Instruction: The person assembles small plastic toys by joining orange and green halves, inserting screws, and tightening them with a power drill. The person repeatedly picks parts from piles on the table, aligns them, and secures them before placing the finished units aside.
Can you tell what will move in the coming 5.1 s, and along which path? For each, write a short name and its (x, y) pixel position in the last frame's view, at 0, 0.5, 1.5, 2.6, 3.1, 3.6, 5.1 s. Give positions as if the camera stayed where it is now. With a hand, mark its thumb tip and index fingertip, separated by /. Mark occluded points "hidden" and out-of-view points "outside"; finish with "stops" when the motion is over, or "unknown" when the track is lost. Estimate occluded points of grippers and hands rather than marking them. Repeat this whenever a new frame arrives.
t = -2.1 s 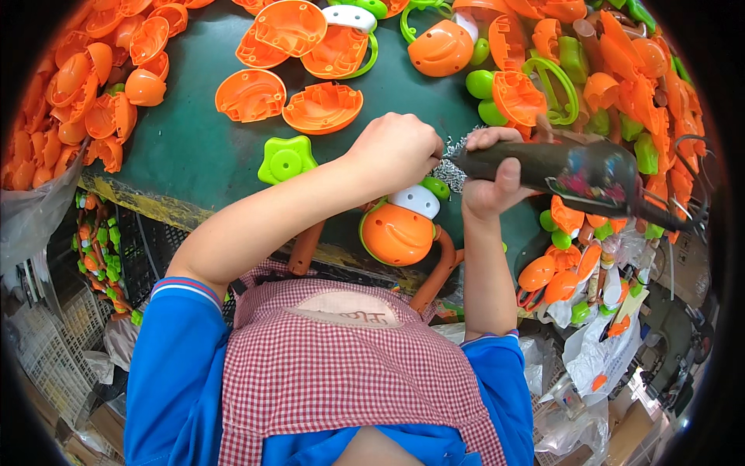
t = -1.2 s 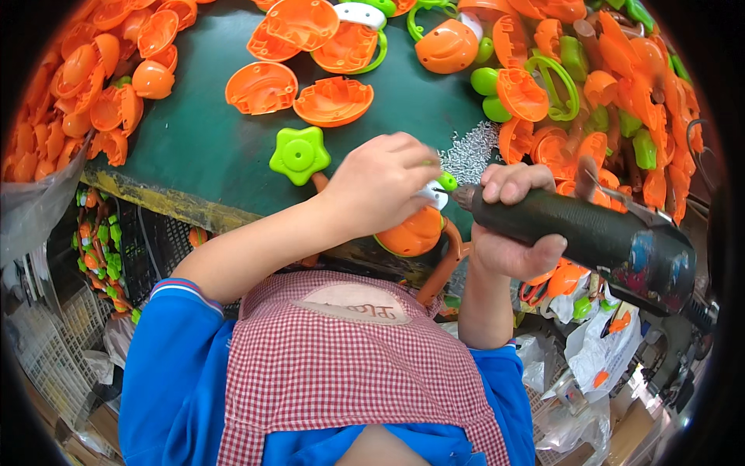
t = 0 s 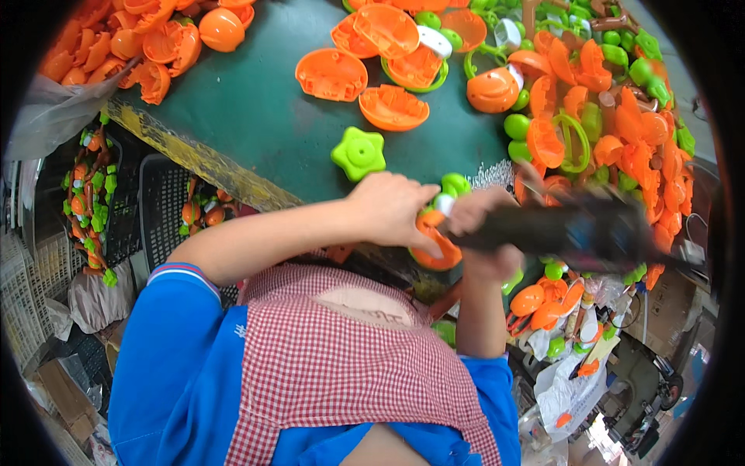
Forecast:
black electric screwdriver: (559, 231) (577, 317) (592, 286) stops
assembled orange and green toy with handles: (435, 233) (103, 258) hidden hidden hidden hidden hidden
green ring with white eye piece: (426, 52) (426, 52) (437, 30) (415, 200) (410, 204) (410, 213) (419, 223)
brown branch handle with green star: hidden hidden (550, 12) (582, 138) (477, 257) (469, 263) (465, 263)
left hand: (431, 254)/(428, 197) (119, 196)/(117, 174) (415, 15)/(409, 19) (379, 241)/(388, 230) (371, 244)/(382, 238) (366, 248)/(375, 242) outside
right hand: (525, 271)/(517, 178) (565, 307)/(572, 284) (517, 5)/(529, 6) (533, 131)/(546, 110) (447, 274)/(464, 259) (446, 282)/(456, 272) (398, 267)/(401, 258)

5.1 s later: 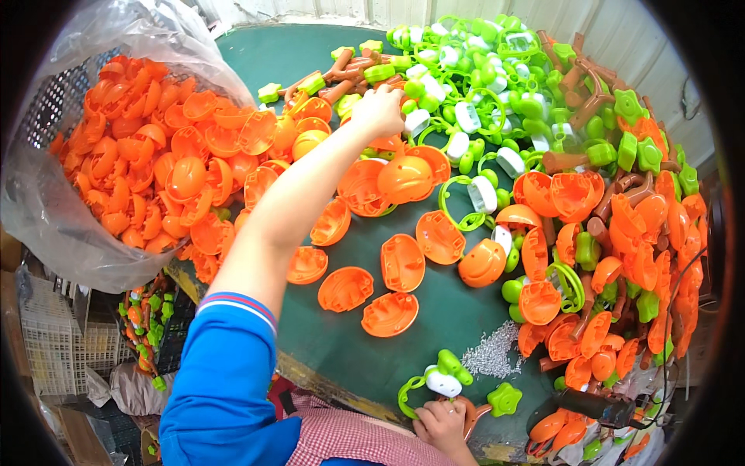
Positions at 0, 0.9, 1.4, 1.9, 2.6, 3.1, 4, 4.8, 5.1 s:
green ring with white eye piece: (434, 384) (439, 375) (431, 381) (423, 385) (436, 385) (431, 388) (422, 424) stops
brown branch handle with green star: (477, 411) (473, 412) (467, 417) (463, 419) (470, 416) (466, 420) stops
brown branch handle with green star: (378, 93) (350, 375) (351, 363) (362, 369) (362, 375) stops
orange back half shell: hidden hidden hidden hidden (225, 241) (237, 280) (449, 393) (436, 412) (440, 400)
left hand: (397, 111)/(405, 105) (357, 399)/(381, 389) (378, 372)/(394, 363) (386, 379)/(401, 371) (240, 254)/(228, 237) (228, 286)/(235, 275) (436, 360)/(440, 382) (431, 391)/(420, 402) (464, 361)/(451, 370)
right hand: (417, 419)/(418, 414) (417, 410)/(422, 406) (416, 419)/(417, 416) (410, 425)/(410, 420) (429, 416)/(430, 410) (433, 412)/(432, 409) (467, 393)/(472, 367) (485, 363)/(459, 362) (496, 378)/(481, 372)

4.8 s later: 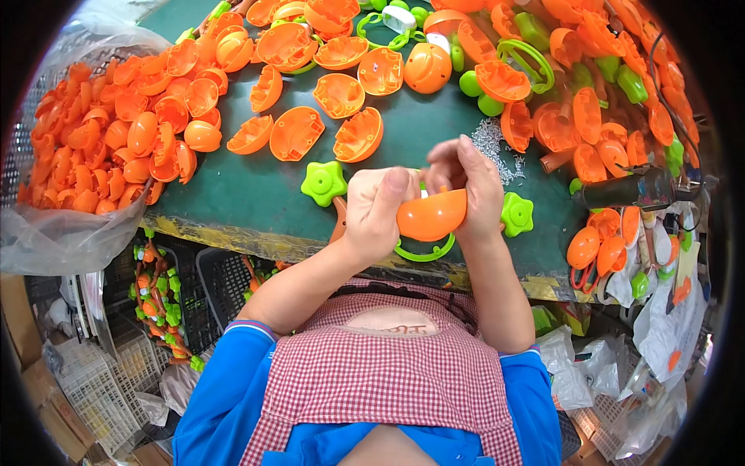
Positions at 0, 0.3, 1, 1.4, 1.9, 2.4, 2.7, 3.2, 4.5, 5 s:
green ring with white eye piece: (424, 233) (424, 233) (426, 217) (422, 205) (419, 209) (422, 205) (417, 216) stops
brown branch handle with green star: (506, 224) (506, 224) (506, 224) (506, 224) (506, 224) (506, 224) (455, 228) (443, 229) (454, 214) (438, 207)
brown branch handle with green star: (340, 212) (340, 212) (340, 212) (348, 227) (343, 234) (349, 231) (342, 235) (340, 237) (341, 237) (341, 244)
orange back half shell: (432, 214) (432, 202) (492, 235) (422, 262) (418, 232) (421, 229) (415, 234) (417, 236) hidden hidden
orange face half shell: (359, 134) (359, 134) (359, 134) (359, 134) (359, 134) (359, 134) (359, 134) (359, 134) (418, 230) (417, 240)
left hand: (400, 169)/(406, 206) (433, 140)/(428, 163) (427, 216)/(406, 196) (424, 173)/(422, 196) (429, 189)/(425, 192) (428, 181)/(430, 187) (428, 200)/(421, 202) (430, 208)/(416, 202) (426, 199)/(421, 206) (422, 253)/(422, 200)
right hand: (461, 139)/(432, 150) (482, 150)/(461, 151) (505, 228)/(506, 213) (437, 250)/(432, 239) (446, 241)/(435, 223) (449, 243)/(436, 225) (464, 243)/(466, 221) (412, 165)/(395, 151) (430, 261)/(434, 220) (430, 267)/(436, 227)

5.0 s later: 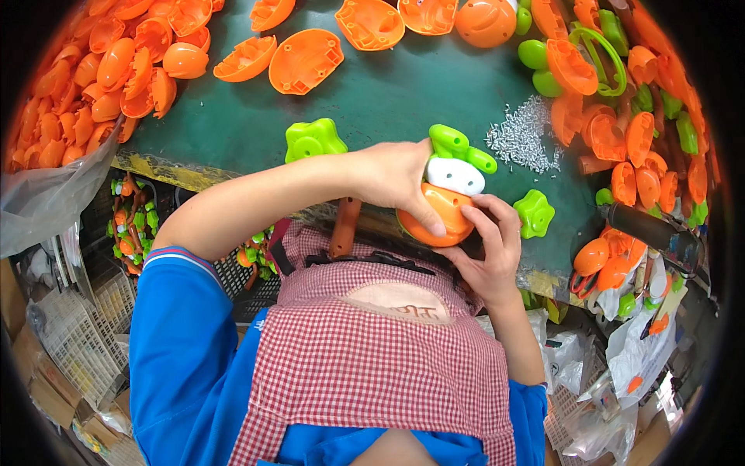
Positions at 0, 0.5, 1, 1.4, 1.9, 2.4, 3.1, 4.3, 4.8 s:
black electric screwdriver: (650, 231) (650, 231) (650, 231) (650, 231) (650, 231) (651, 235) (613, 276) (597, 238) (616, 201)
green ring with white eye piece: (448, 186) (458, 187) (459, 184) (461, 186) (457, 192) (459, 197) (459, 195) (458, 192) (467, 186)
brown branch handle with green star: (512, 227) (507, 236) (510, 233) (504, 250) (505, 238) (506, 249) (492, 262) (490, 259) (500, 238)
left hand: (443, 234)/(447, 165) (445, 238)/(442, 169) (441, 233)/(438, 168) (446, 237)/(441, 175) (434, 241)/(434, 170) (441, 244)/(434, 174) (446, 241)/(432, 178) (451, 245)/(449, 188) (477, 165)/(465, 145)
right hand: (442, 244)/(463, 206) (522, 176)/(523, 166) (531, 139)/(533, 131) (470, 210)/(472, 202) (598, 240)/(616, 244) (649, 227)/(661, 217) (613, 341)/(641, 202) (564, 322)/(567, 162) (600, 193)/(607, 137)

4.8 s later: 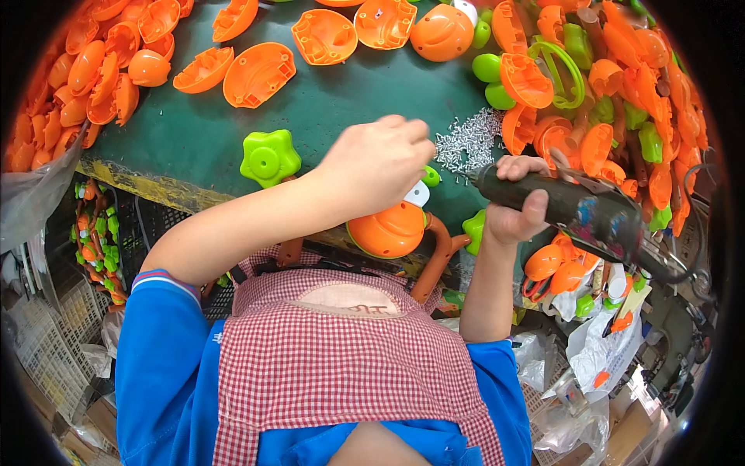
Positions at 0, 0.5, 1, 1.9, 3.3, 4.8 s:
black electric screwdriver: (565, 210) (599, 249) (584, 279) (556, 260) (578, 258) (579, 286)
brown branch handle with green star: (443, 247) (443, 247) (443, 247) (438, 266) (448, 264) (446, 253)
brown branch handle with green star: (291, 216) (291, 216) (291, 216) (304, 196) (290, 183) (303, 194)
orange face half shell: (388, 228) (388, 228) (388, 228) (409, 229) (396, 229) (403, 236)
left hand: (421, 177)/(410, 158) (461, 173)/(458, 162) (426, 226)/(440, 189) (408, 247)/(423, 213) (396, 210)/(413, 195) (419, 222)/(426, 210)
right hand: (544, 204)/(558, 148) (591, 261)/(600, 178) (579, 325)/(603, 211) (525, 312)/(520, 203) (518, 235)/(537, 217) (577, 299)/(565, 224)

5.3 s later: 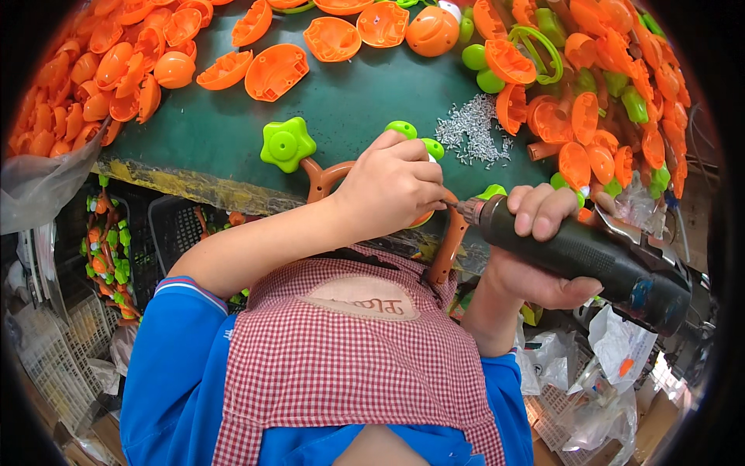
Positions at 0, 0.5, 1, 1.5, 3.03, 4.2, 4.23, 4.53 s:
black electric screwdriver: (582, 256) (557, 266) (500, 239) (566, 150) (572, 184) (506, 144) (517, 147) (480, 123)
brown branch handle with green star: (455, 230) (442, 248) (430, 261) (457, 217) (450, 216) (456, 241) (457, 237) (453, 244)
brown branch handle with green star: (320, 181) (320, 173) (320, 170) (322, 171) (322, 162) (327, 179) stops
orange face half shell: (417, 210) (411, 198) (406, 199) (416, 196) (411, 197) (418, 191) stops
left hand: (429, 206)/(435, 196) (393, 219)/(423, 181) (396, 221)/(423, 185) (423, 210)/(430, 162) (411, 190)/(416, 164) (409, 220)/(394, 155) stops
right hand: (600, 324)/(610, 188) (527, 334)/(532, 170) (459, 288)/(431, 183) (546, 149)/(538, 105) (608, 238)/(575, 113) (505, 218)/(474, 74) (511, 224)/(480, 75) (433, 161)/(424, 83)

